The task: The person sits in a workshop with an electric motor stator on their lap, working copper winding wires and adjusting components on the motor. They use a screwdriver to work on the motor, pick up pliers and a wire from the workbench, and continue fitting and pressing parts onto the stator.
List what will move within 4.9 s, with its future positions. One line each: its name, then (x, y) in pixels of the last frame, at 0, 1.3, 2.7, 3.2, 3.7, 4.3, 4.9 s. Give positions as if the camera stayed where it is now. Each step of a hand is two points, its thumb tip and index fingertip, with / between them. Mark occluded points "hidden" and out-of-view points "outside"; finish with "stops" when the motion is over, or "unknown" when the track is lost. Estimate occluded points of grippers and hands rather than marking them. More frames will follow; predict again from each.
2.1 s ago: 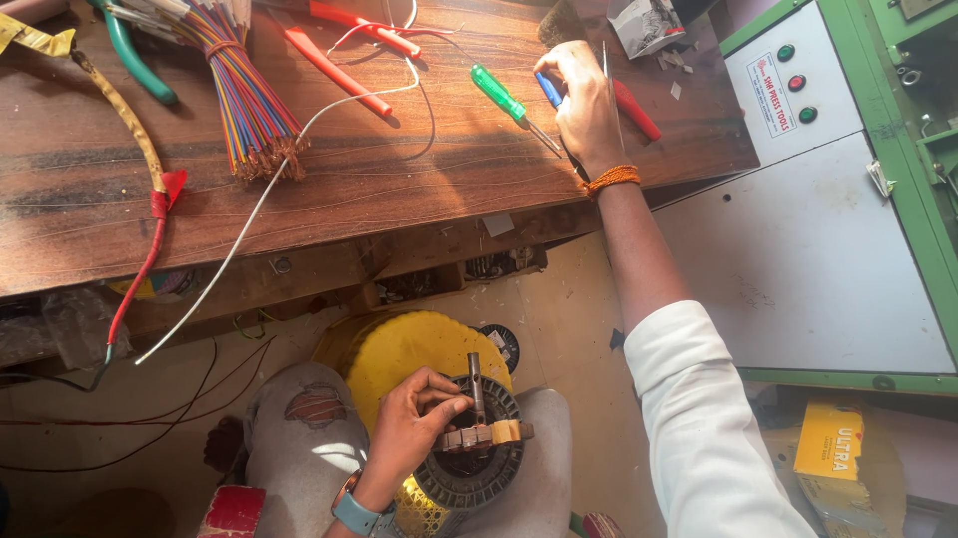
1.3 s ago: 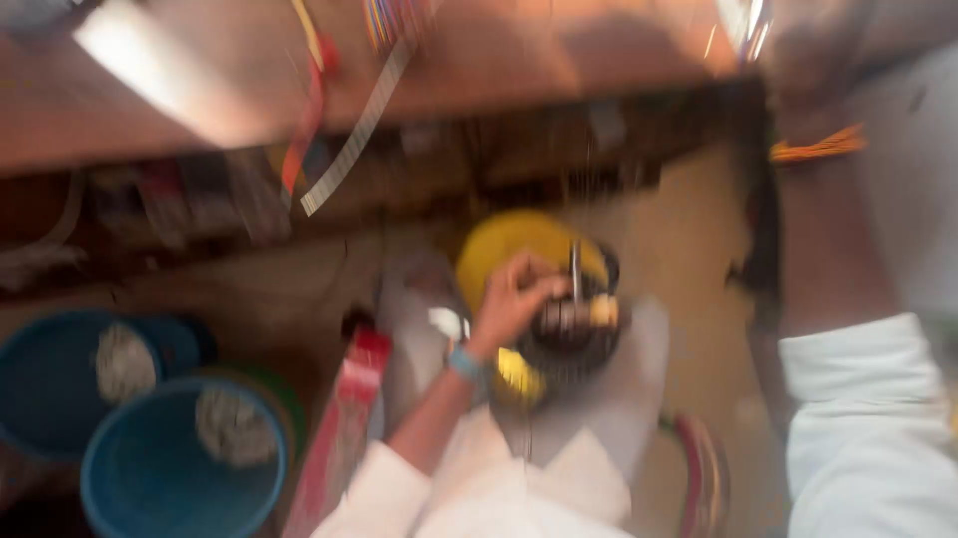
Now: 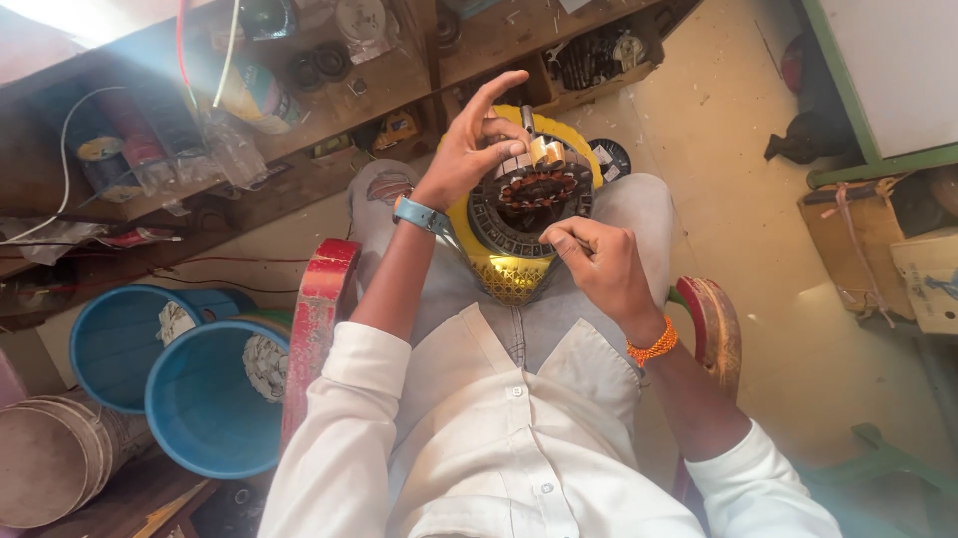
thin copper winding wire: (542, 224) (553, 133) (533, 135) (540, 152) hidden hidden (537, 129)
left hand: (529, 155)/(517, 72) (541, 185)/(525, 164) (516, 126)/(511, 100) (534, 143)/(526, 78) (538, 138)/(547, 105) (546, 183)/(531, 158) (522, 123)/(520, 96)
right hand: (553, 232)/(549, 238) (583, 113)/(560, 121) (536, 113)/(542, 109) (550, 161)/(560, 160) (565, 238)/(572, 236) (618, 125)/(617, 119) (533, 108)/(539, 101)

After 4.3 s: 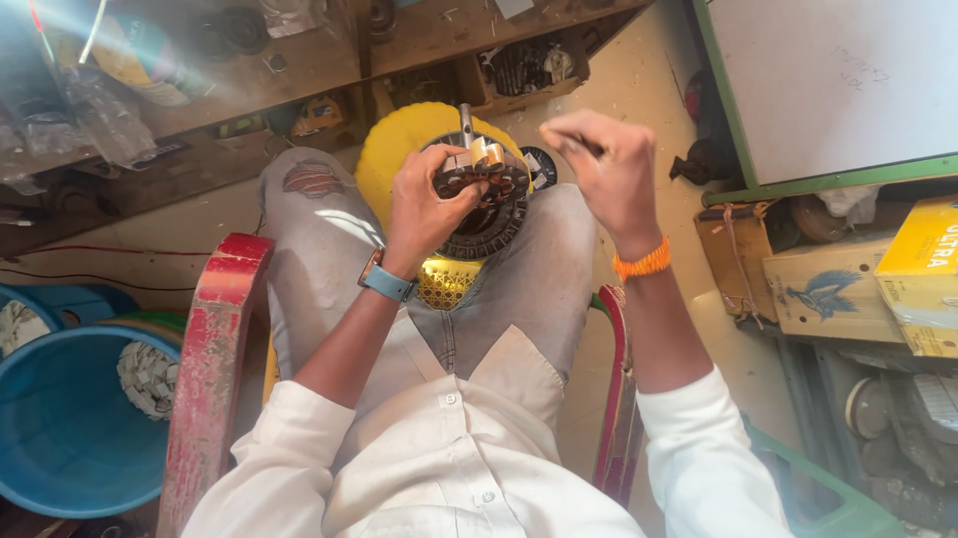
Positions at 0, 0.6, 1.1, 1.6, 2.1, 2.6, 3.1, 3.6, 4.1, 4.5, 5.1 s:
thin copper winding wire: hidden (472, 130) (491, 168) (499, 147) (506, 125) (486, 131) (492, 165) (536, 194) (502, 119) (483, 129) (508, 160)
left hand: (480, 186)/(465, 159) (458, 123)/(455, 95) (479, 141)/(488, 111) (497, 195)/(486, 151) (494, 177)/(478, 149) (479, 128)/(462, 88) (483, 137)/(494, 102) (501, 182)/(487, 138) (498, 176)/(483, 145) (468, 113)/(466, 91) (488, 136)/(496, 109)
right hand: (553, 135)/(552, 129) (469, 109)/(474, 103) (496, 176)/(510, 179) (542, 242)/(536, 239) (533, 107)/(533, 110) (484, 116)/(485, 111) (495, 183)/(500, 178) (556, 198)/(559, 194) (521, 106)/(522, 104) (486, 111)/(487, 109) (493, 195)/(500, 192)

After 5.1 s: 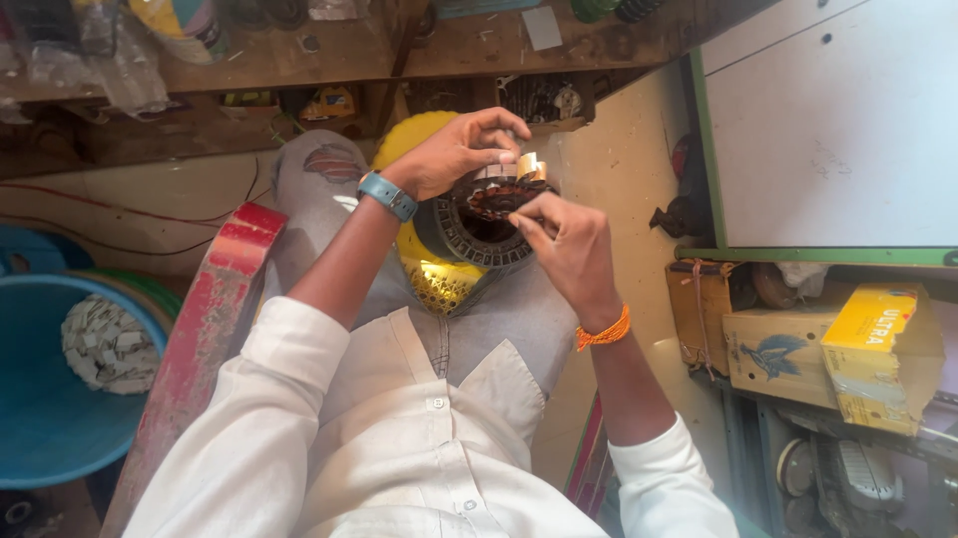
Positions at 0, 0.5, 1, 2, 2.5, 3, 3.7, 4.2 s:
thin copper winding wire: (531, 187) (548, 216) (535, 148) hidden hidden (533, 135) (521, 171) hidden
left hand: (518, 161)/(529, 137) (525, 200)/(509, 164) (523, 199)/(510, 170) (519, 151)/(522, 143) (525, 198)/(512, 169) (522, 197)/(516, 157) (516, 159)/(530, 118) (519, 209)/(528, 157)
right hand: (515, 216)/(522, 215) (562, 226)/(564, 219) (545, 138)/(557, 137) (509, 233)/(522, 237) (583, 229)/(580, 226) (544, 115)/(547, 114) (534, 174)/(544, 174) (543, 243)/(546, 240)

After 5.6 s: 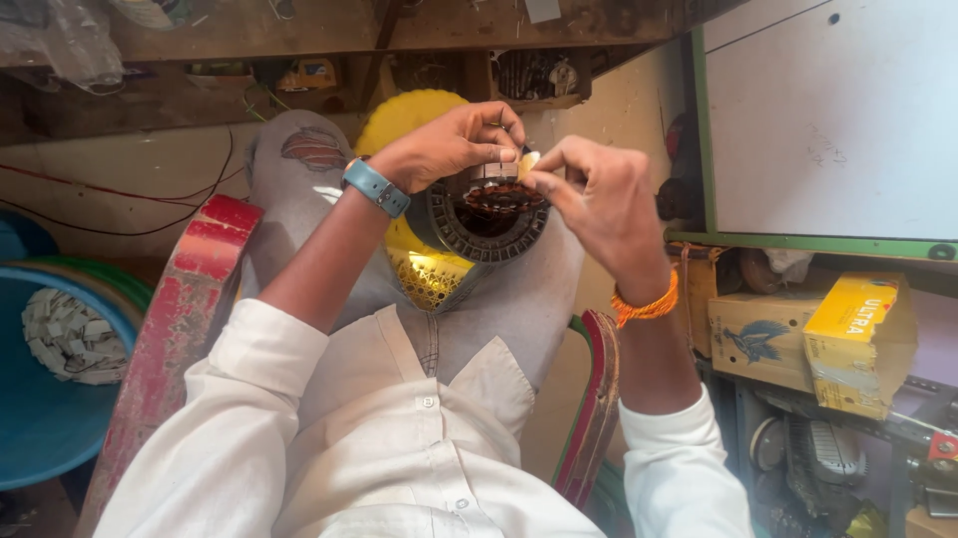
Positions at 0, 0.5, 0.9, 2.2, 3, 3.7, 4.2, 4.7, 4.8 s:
thin copper winding wire: (519, 170) (549, 181) (572, 189) (522, 183) (520, 156) (519, 135) (522, 183) (528, 166) (529, 162)
left hand: (517, 155)/(520, 141) (522, 195)/(524, 151) (524, 186)/(511, 152) (518, 149)/(518, 147) (519, 187)/(510, 148) (509, 137)/(502, 113) (518, 146)/(517, 136) (523, 193)/(511, 160) (525, 188)/(511, 156)
right hand: (531, 176)/(545, 173) (516, 240)/(521, 233) (591, 192)/(595, 191) (519, 207)/(530, 206) (597, 168)/(605, 173) (524, 115)/(531, 113) (514, 213)/(526, 214) (574, 226)/(576, 223) (595, 201)/(599, 200)

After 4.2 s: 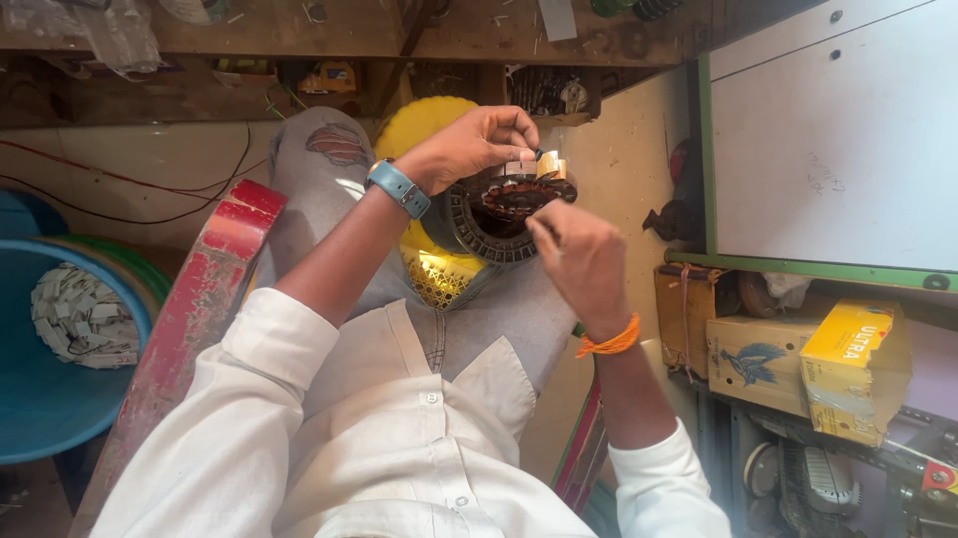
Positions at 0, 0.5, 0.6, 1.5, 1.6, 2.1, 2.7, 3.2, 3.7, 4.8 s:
thin copper winding wire: (536, 191) (542, 175) (543, 172) (554, 145) (539, 150) (537, 180) (544, 157) (550, 139) (534, 145) hidden
left hand: (534, 156)/(533, 147) (536, 201)/(526, 169) (538, 196)/(526, 166) (541, 205)/(528, 170) (533, 176)/(532, 135) (528, 161)/(528, 148) (541, 195)/(530, 153) (536, 193)/(523, 160) (529, 156)/(522, 102) (535, 189)/(523, 159)
right hand: (528, 219)/(539, 221) (583, 236)/(586, 233) (605, 213)/(610, 211) (563, 128)/(568, 127) (539, 131)/(545, 125) (550, 195)/(558, 192) (594, 214)/(595, 210) (562, 123)/(567, 123) (542, 123)/(546, 118) (591, 154)/(591, 154)

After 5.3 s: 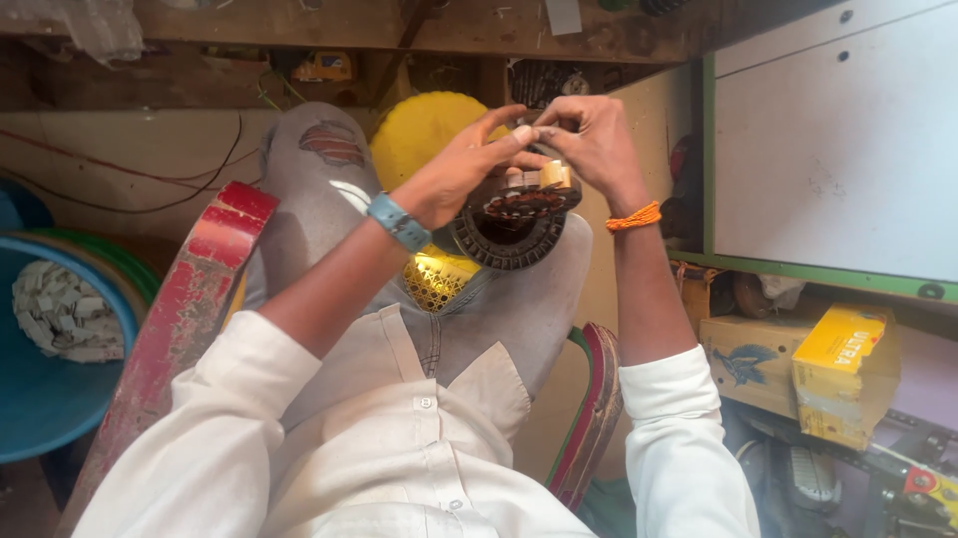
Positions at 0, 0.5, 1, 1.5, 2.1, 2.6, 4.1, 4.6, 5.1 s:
thin copper winding wire: (536, 149) (553, 182) (571, 215) (553, 138) (538, 169) hidden (538, 173) (557, 186) (576, 198)
left hand: (529, 141)/(524, 111) (535, 164)/(546, 135) (546, 193)/(535, 159) (542, 196)/(529, 165) (531, 161)/(534, 122) (533, 158)/(539, 136) (528, 160)/(526, 147) (526, 151)/(523, 138) (540, 194)/(529, 163)
right hand: (540, 126)/(539, 124) (537, 217)/(549, 218) (587, 217)/(589, 218) (568, 123)/(572, 124) (557, 162)/(565, 155) (526, 236)/(531, 235) (548, 172)/(558, 167) (519, 243)/(524, 242) (593, 195)/(594, 196)

